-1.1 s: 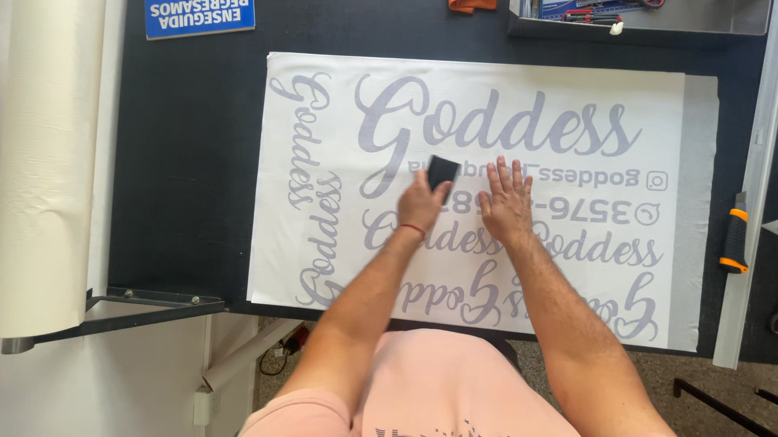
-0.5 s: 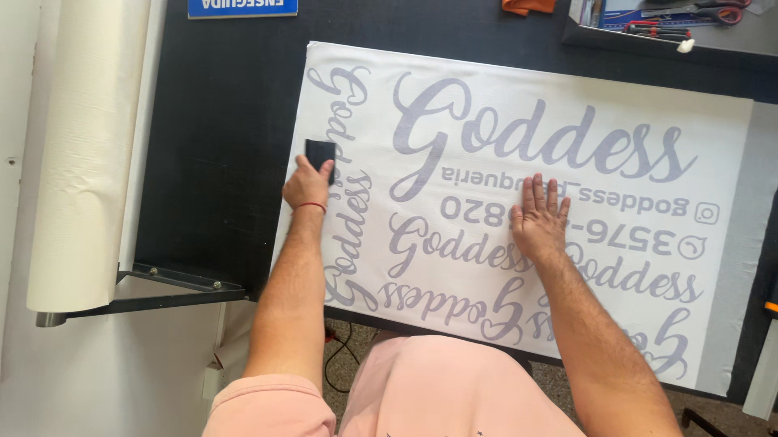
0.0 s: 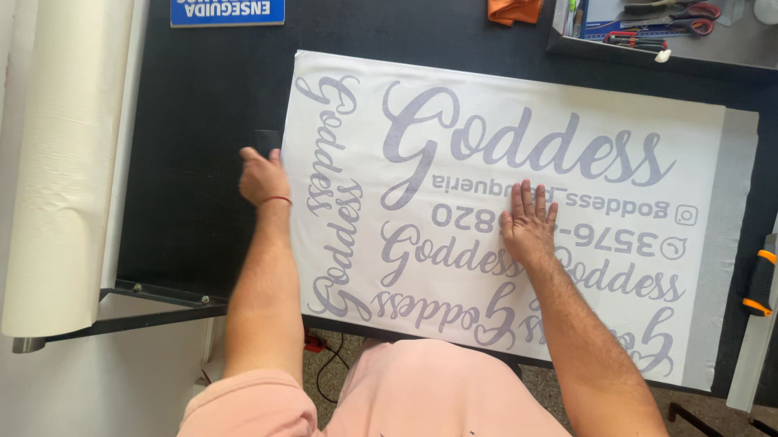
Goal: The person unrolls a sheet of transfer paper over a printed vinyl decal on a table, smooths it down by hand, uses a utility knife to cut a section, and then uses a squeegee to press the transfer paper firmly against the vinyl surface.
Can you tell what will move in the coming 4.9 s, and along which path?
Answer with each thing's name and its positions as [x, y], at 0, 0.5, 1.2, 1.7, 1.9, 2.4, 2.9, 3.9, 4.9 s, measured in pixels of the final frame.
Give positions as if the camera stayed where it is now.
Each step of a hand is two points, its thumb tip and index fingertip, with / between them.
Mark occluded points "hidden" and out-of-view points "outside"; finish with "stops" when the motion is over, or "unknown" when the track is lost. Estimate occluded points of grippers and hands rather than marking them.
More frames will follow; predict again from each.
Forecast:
black squeegee: [266, 149] [455, 161] [291, 111] [288, 74] [315, 63] [397, 123] [401, 170] [436, 172] [492, 111]
left hand: [277, 151]/[254, 157] [464, 172]/[441, 170] [302, 115]/[281, 118] [299, 81]/[276, 81] [327, 68]/[303, 71] [392, 128]/[388, 120] [423, 214]/[374, 169] [428, 212]/[382, 169] [465, 231]/[418, 188]
right hand: [503, 212]/[514, 185] [501, 211]/[511, 184] [505, 212]/[515, 186] [505, 213]/[516, 188] [506, 212]/[517, 187] [490, 212]/[510, 182] [401, 181]/[403, 163] [440, 181]/[443, 165] [495, 117]/[504, 105]

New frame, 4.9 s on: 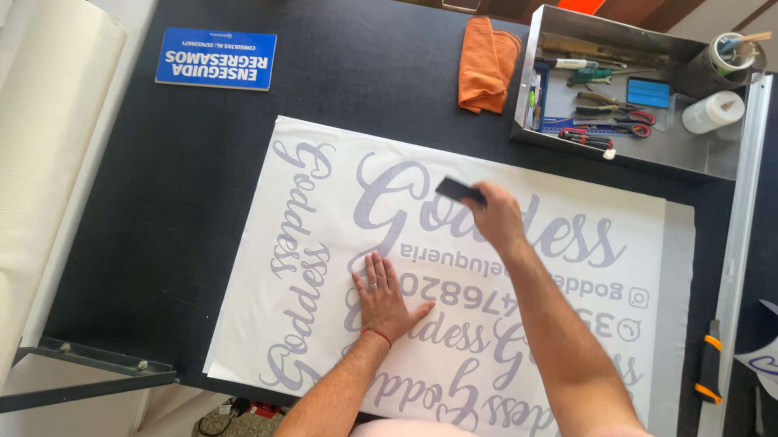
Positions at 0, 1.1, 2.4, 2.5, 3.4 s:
black squeegee: [461, 193] [512, 192] [491, 237] [531, 238] [560, 217]
left hand: [431, 306]/[387, 260] [482, 328]/[445, 277] [462, 260]/[445, 224] stops
right hand: [463, 199]/[472, 189] [515, 201]/[522, 196] [486, 249]/[497, 254] [523, 248]/[533, 258] [551, 225]/[561, 237]

